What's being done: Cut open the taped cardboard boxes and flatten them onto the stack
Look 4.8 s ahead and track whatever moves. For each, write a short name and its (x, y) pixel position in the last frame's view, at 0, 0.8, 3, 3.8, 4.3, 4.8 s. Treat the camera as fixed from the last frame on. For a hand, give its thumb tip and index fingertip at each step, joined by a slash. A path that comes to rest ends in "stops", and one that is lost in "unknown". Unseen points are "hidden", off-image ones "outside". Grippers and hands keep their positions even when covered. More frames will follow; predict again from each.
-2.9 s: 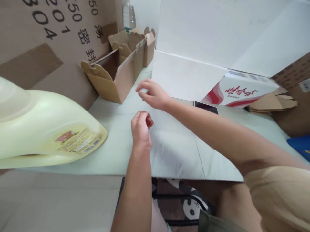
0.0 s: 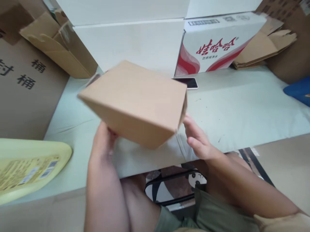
small brown taped cardboard box: (136, 103) (146, 131) (223, 155) (214, 152) (216, 151) (210, 151)
white utility knife: hidden (175, 112) hidden hidden (224, 101) (214, 148)
right hand: (185, 141)/(176, 115) (177, 140)/(173, 138) (246, 165)/(231, 165) (189, 129)/(185, 121) (230, 107)/(223, 104) (221, 162)/(200, 154)

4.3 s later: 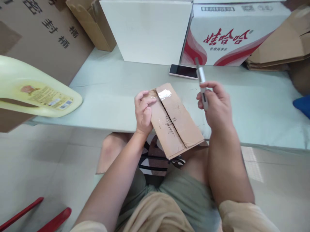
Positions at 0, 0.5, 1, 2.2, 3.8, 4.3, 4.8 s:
small brown taped cardboard box: (174, 121) (170, 120) (170, 119) (169, 119) (168, 122) (141, 109) (155, 99)
white utility knife: (202, 87) (169, 113) (168, 117) (176, 117) (183, 103) (188, 105) (188, 105)
right hand: (203, 92)/(198, 88) (168, 122)/(159, 116) (159, 125)/(160, 122) (165, 125)/(162, 124) (177, 112)/(176, 107) (176, 103)/(165, 101) (167, 114)/(174, 92)

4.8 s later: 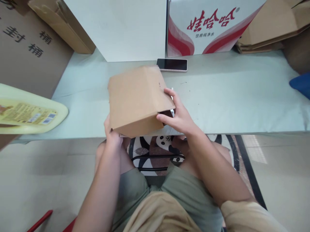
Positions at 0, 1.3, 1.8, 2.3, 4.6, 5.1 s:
small brown taped cardboard box: (139, 101) (141, 98) (129, 131) (129, 127) (278, 19) (278, 19)
right hand: (154, 116)/(161, 91) (170, 100)/(170, 92) (168, 103)/(162, 105) (171, 98)/(168, 97) (255, 64)/(258, 65) (156, 71)/(156, 70)

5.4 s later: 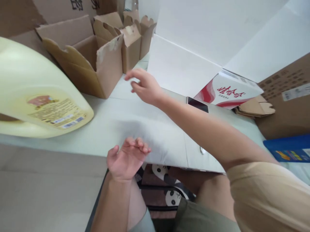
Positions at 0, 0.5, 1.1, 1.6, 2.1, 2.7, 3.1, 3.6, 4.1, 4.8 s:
small brown cardboard box with torn tape: (86, 58) (87, 62) (178, 129) (175, 131) (180, 127) (183, 134) (172, 120) (174, 108) (175, 139) (167, 140)
left hand: (117, 146)/(129, 147) (116, 147)/(130, 150) (131, 138)/(134, 130) (178, 134)/(166, 115) (205, 131)/(187, 124) (201, 128)/(201, 124) (181, 120)/(177, 115) (182, 128)/(179, 136) (184, 147)/(174, 142) (197, 131)/(190, 125)
right hand: (133, 83)/(125, 83) (104, 79)/(102, 82) (221, 138)/(219, 134) (260, 153)/(242, 141) (238, 139)/(248, 124) (243, 139)/(237, 139) (240, 133)/(221, 128) (257, 153)/(227, 135) (226, 145)/(219, 143) (199, 145)/(196, 141)

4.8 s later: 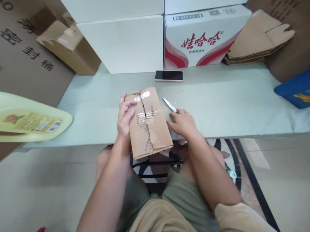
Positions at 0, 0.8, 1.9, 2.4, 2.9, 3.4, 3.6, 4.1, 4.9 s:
small brown cardboard box with torn tape: (148, 122) (150, 122) (171, 126) stops
white utility knife: (170, 106) (172, 108) (183, 109) (182, 112) (181, 114) (180, 114) (178, 115) (178, 115) (183, 116)
left hand: (134, 109)/(134, 105) (132, 105)/(126, 90) (151, 100)/(150, 94) (149, 103)/(151, 97) stops
right hand: (167, 120)/(168, 116) (172, 114)/(166, 108) (172, 110)/(168, 101) (172, 109)/(167, 103) (170, 112)/(167, 108) (170, 112)/(168, 109) (168, 113)/(166, 110) (168, 113)/(166, 110) (172, 113)/(169, 111)

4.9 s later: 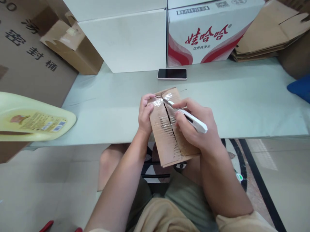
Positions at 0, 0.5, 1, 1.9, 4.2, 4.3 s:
small brown cardboard box with torn tape: (173, 127) (172, 127) (172, 127) (173, 127) (139, 112) (138, 111)
white utility knife: (187, 117) (187, 118) (187, 117) (193, 115) (190, 109) (190, 109)
left hand: (153, 104)/(153, 98) (153, 104)/(154, 98) (153, 104)/(153, 98) (153, 104)/(154, 98) (121, 125)/(122, 121) (117, 125)/(121, 120)
right hand: (176, 114)/(172, 112) (176, 116)/(173, 115) (177, 116)/(173, 114) (179, 112)/(174, 111) (172, 128)/(165, 119) (169, 130)/(163, 115)

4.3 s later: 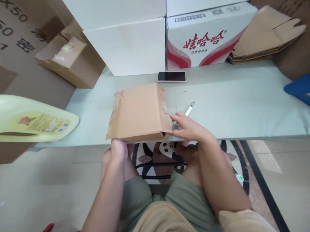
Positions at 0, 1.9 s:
left hand: (119, 126)/(122, 121) (111, 137)/(115, 135)
right hand: (169, 131)/(163, 116) (178, 103)/(176, 110)

